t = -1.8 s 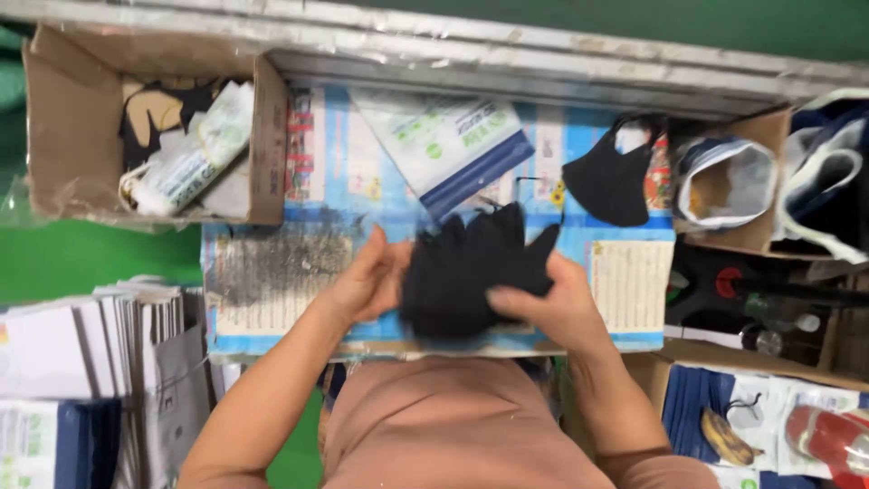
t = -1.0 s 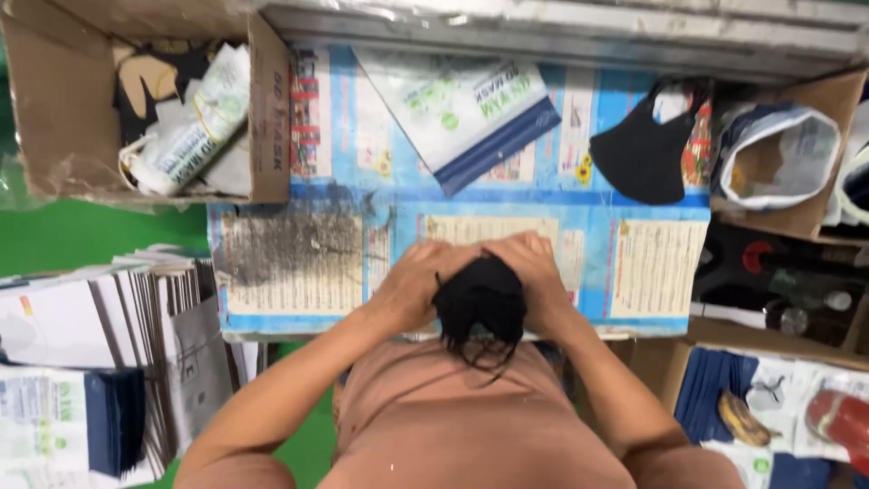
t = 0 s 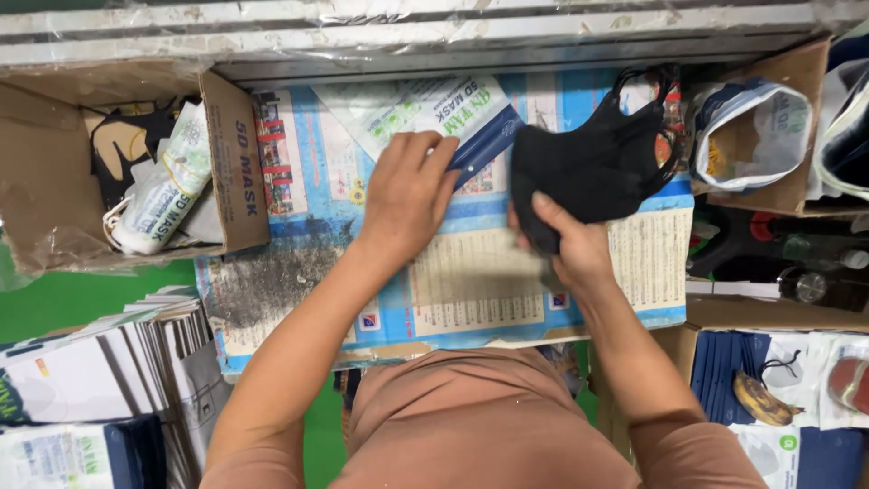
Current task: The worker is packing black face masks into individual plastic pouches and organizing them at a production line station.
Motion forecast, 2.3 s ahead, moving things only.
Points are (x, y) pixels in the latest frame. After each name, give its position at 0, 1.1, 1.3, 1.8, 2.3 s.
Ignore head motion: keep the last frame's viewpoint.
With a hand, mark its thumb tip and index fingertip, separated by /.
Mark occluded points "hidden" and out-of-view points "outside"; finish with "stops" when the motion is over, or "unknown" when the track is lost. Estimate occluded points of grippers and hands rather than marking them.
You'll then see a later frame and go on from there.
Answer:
stack of black face masks: (584, 170) (534, 182) (517, 232) hidden hidden
white and blue plastic mask pouch: (428, 125) (431, 137) (427, 164) (467, 218) (461, 323)
left hand: (454, 180)/(460, 152) (456, 186)/(457, 163) (458, 193)/(456, 177) (509, 301)/(508, 286) (536, 371)/(547, 322)
right hand: (536, 225)/(528, 206) (495, 206)/(495, 184) (494, 240)/(490, 223) (501, 272)/(504, 251) (518, 313)/(492, 307)

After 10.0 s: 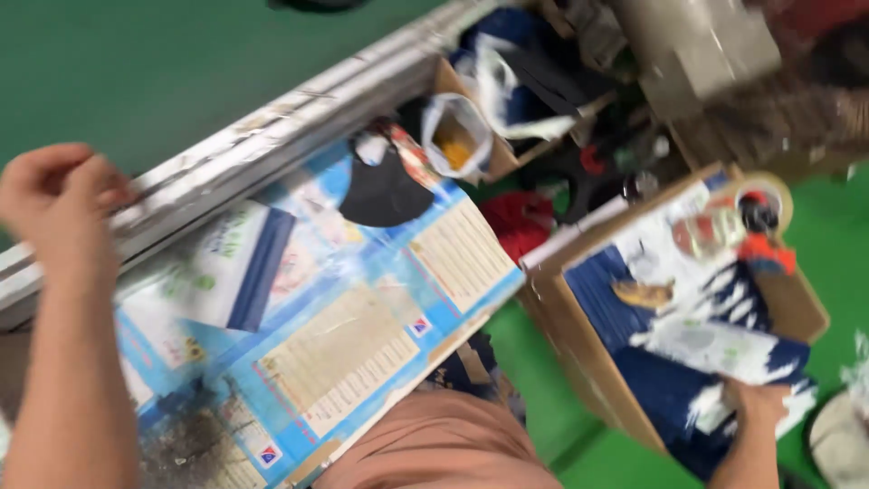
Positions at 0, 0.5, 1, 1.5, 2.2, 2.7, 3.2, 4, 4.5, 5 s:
bundle of white and blue pouches: (706, 367) (684, 360) (651, 349) (597, 332) (597, 332) (597, 332) (597, 332) (597, 332) (597, 332) hidden
stack of black face masks: hidden outside outside (252, 315) (298, 339) (327, 390) (319, 249) (341, 284) (306, 263) (375, 227)
white and blue plastic mask pouch: (217, 269) (217, 269) (217, 269) (217, 269) (217, 269) (217, 269) (179, 237) (199, 274) (179, 273) (182, 287)
left hand: (93, 168)/(75, 157) outside outside (269, 333)/(215, 273) (316, 359)/(296, 326) (304, 382)/(315, 346) (236, 266)/(228, 255) (269, 331)/(265, 318) (267, 310)/(254, 306) (281, 326)/(260, 315)
right hand: (720, 365)/(796, 383) (180, 110)/outside outside (302, 319)/(271, 254) (330, 339)/(312, 311) (339, 354)/(299, 320) (312, 277)/(303, 263) (352, 302)/(335, 295) (307, 299)/(298, 286) (343, 249)/(334, 240)

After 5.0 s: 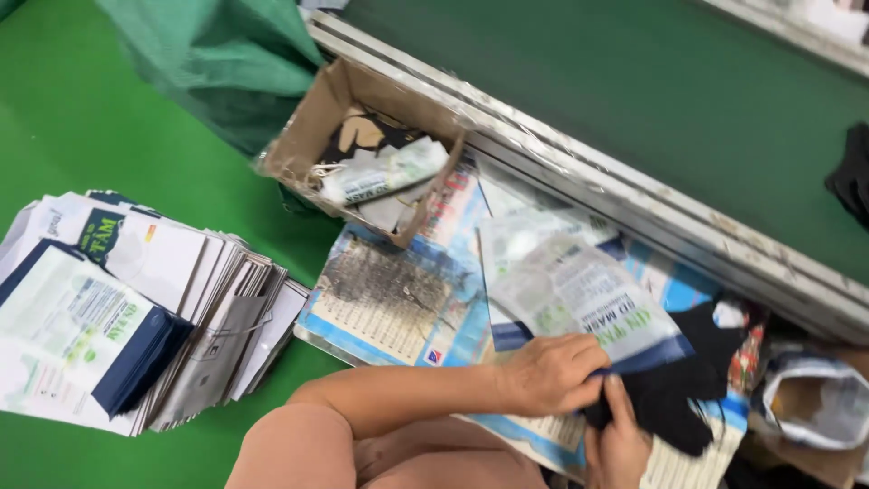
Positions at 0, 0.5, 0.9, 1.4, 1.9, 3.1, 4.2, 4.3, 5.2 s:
white and blue plastic mask pouch: (591, 306) (533, 349) (594, 402) (566, 423) (582, 396) hidden hidden hidden hidden
stack of black face masks: (853, 174) (853, 174) (853, 174) (853, 174) (853, 174) (809, 174) (531, 405) (536, 414) (532, 451)
left hand: (601, 384)/(601, 365) (592, 443)/(602, 412) (598, 415)/(596, 406) (608, 415)/(600, 403) (596, 385)/(593, 368) (435, 301)/(428, 277) (498, 424)/(523, 390) (506, 425)/(528, 395) (504, 452)/(547, 425)
right hand: (614, 381)/(611, 368) (581, 415)/(594, 398) (612, 438)/(623, 415) (590, 422)/(595, 406) (607, 432)/(606, 432) (785, 204)/(800, 175) (535, 440)/(545, 395) (520, 435)/(535, 395) (535, 463)/(541, 409)

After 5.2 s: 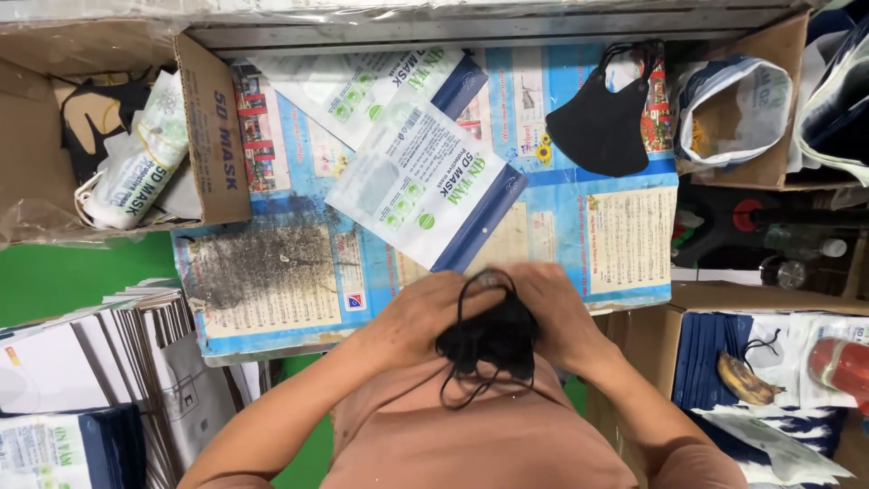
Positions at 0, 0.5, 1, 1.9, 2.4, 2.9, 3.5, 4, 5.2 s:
white and blue plastic mask pouch: (428, 183) (428, 183) (439, 165) (455, 212) (497, 286) (516, 328) (490, 350) (463, 380) (509, 314)
stack of black face masks: (489, 340) (522, 309) (539, 274) (529, 312) hidden hidden hidden hidden hidden
left hand: (471, 332)/(502, 289) (474, 298)/(500, 273) (469, 233)/(470, 231) (499, 286)/(495, 258) (542, 340)/(539, 290) (522, 302)/(513, 293) (532, 301)/(513, 287) (520, 327)/(522, 308) (486, 290)/(477, 282)
right hand: (508, 319)/(492, 271) (517, 307)/(508, 258) (540, 273)/(543, 229) (522, 280)/(516, 259) (528, 310)/(527, 302) (532, 298)/(531, 290) (529, 301)/(531, 292) (523, 308)/(528, 301) (548, 305)/(553, 283)

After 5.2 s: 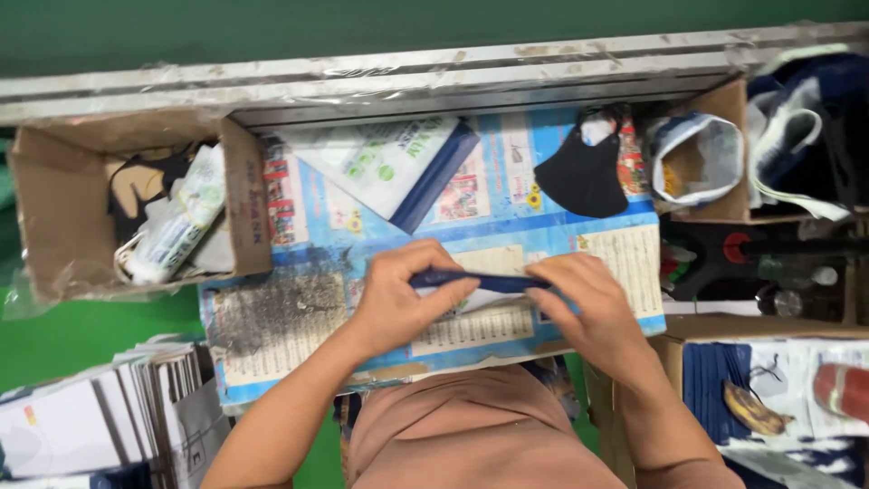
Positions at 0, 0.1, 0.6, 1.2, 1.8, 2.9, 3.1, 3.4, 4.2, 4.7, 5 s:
white and blue plastic mask pouch: (478, 291) (452, 305) (444, 323) (36, 97) hidden hidden hidden hidden hidden hidden hidden
stack of black face masks: outside outside outside outside outside (429, 273) (425, 289) (438, 307) (516, 190) (508, 198) (480, 214)
white and blue plastic mask pouch: (387, 163) (387, 163) (387, 163) (387, 163) (387, 163) (387, 163) (387, 163) (387, 163) (393, 129) (386, 141) (412, 149)
left hand: (468, 287)/(460, 281) (466, 299)/(464, 287) (458, 315)/(460, 304) (68, 210)/(77, 203) (326, 268)/(306, 244) (411, 297)/(436, 267) (434, 304)/(439, 266) (437, 305)/(447, 274) (429, 177)/(429, 168) (417, 177)/(418, 166) (421, 184)/(414, 181)
right hand: (527, 299)/(529, 278) (491, 306)/(488, 284) (471, 319)/(467, 301) (539, 54)/(547, 12) outside (477, 297)/(481, 266) (469, 288)/(460, 247) (466, 298)/(459, 269) (495, 215)/(492, 203) (478, 209)/(476, 190) (470, 227)/(468, 214)

